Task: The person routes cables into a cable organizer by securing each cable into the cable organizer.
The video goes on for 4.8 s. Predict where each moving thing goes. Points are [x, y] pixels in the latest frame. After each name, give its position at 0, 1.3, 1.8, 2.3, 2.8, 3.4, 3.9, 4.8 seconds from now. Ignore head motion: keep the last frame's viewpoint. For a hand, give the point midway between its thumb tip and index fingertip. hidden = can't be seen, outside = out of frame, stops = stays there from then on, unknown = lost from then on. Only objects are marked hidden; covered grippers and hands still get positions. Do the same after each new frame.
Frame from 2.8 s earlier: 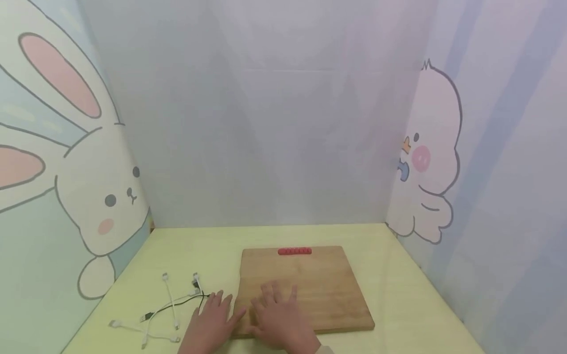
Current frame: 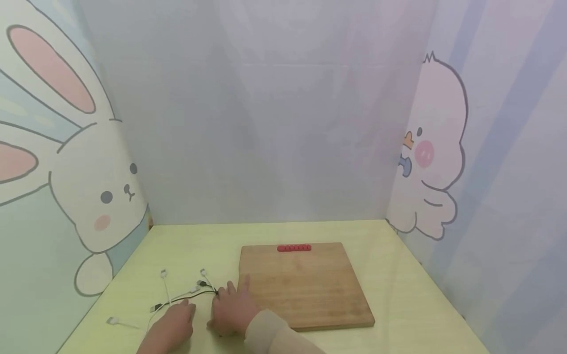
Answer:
black USB cable: [184, 297] [198, 291] [198, 294] [197, 303] [198, 304] [203, 299] [222, 284] [269, 264]
left hand: [188, 323] [174, 308] [177, 304] [177, 295] [172, 305] [179, 291] unknown
right hand: [207, 321] [215, 326] [217, 324] [218, 322] [220, 324] [222, 326] [231, 324] [272, 303]

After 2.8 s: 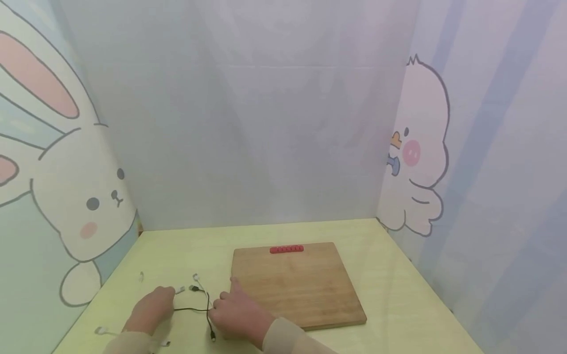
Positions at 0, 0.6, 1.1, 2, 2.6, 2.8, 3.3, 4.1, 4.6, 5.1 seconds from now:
black USB cable: [190, 309] [194, 304] [214, 288] [261, 266] [272, 257] [277, 254] [283, 258] [282, 264] [279, 268] [279, 259]
left hand: [163, 311] [171, 297] unknown
right hand: [213, 329] [214, 330] [224, 328] [265, 305] [274, 292] [278, 291] [281, 290] [282, 300] [281, 299] [268, 291]

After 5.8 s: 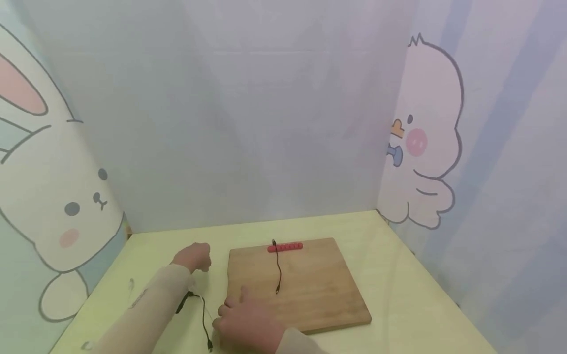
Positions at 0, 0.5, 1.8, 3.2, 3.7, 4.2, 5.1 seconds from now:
black USB cable: [203, 319] [203, 319] [207, 313] [224, 307] [228, 306] [229, 305] [250, 276]
left hand: [201, 269] [189, 285] [192, 285] [189, 280] [215, 280] [221, 283] [248, 250]
right hand: [220, 345] outside outside [221, 351] outside outside [248, 328]

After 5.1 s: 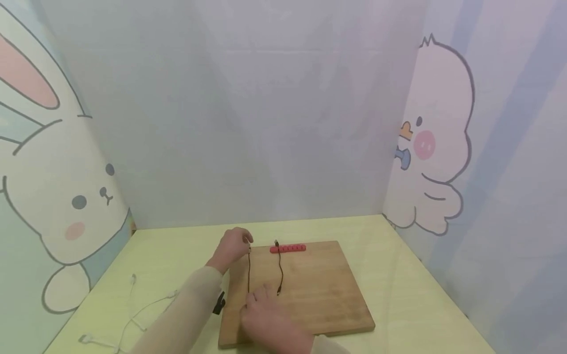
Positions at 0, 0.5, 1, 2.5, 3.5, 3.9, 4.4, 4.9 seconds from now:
black USB cable: [249, 275] [277, 263] [287, 261] [286, 267] stops
white USB cable: [195, 291] [195, 291] [195, 291] [195, 291] [177, 327] [189, 313] [195, 318] [196, 317]
left hand: [249, 249] [274, 239] [281, 239] [270, 239] [194, 280] [186, 290] [188, 288] [191, 289]
right hand: [245, 329] [280, 302] [289, 295] [281, 312] [228, 345] outside outside outside

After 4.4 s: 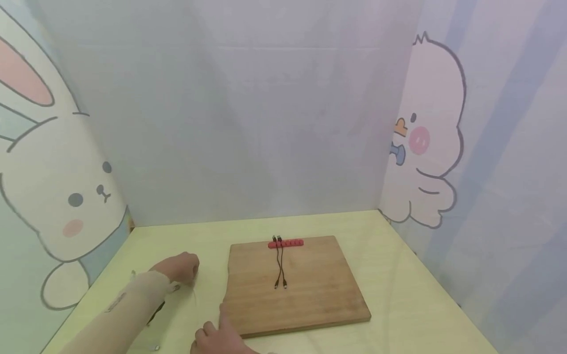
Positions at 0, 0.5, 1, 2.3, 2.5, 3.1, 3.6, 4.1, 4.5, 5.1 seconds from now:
white USB cable: [196, 303] [197, 303] [198, 303] [238, 263] [247, 256] [282, 246] [292, 251] [292, 254] stops
left hand: [187, 283] [190, 284] [189, 284] [226, 238] [236, 232] [272, 221] [282, 231] [284, 234] stops
right hand: outside outside outside [239, 300] [249, 289] [283, 274] [292, 282] [292, 283] [291, 285] [292, 293]

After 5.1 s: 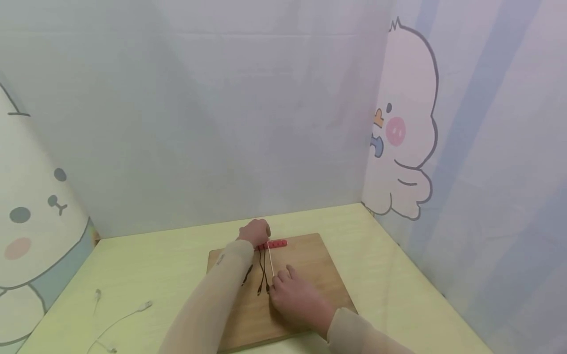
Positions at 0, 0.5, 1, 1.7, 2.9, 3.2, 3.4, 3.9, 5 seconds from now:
white USB cable: [111, 325] [111, 325] [111, 325] [111, 325] [111, 325] [111, 325] [117, 318] [129, 317] [144, 326]
left hand: [268, 240] [268, 240] [263, 235] [231, 234] [134, 288] [118, 308] [114, 312] [128, 312] [148, 302]
right hand: [275, 299] [275, 300] [273, 301] [268, 291] [197, 344] [196, 350] [196, 352] outside outside

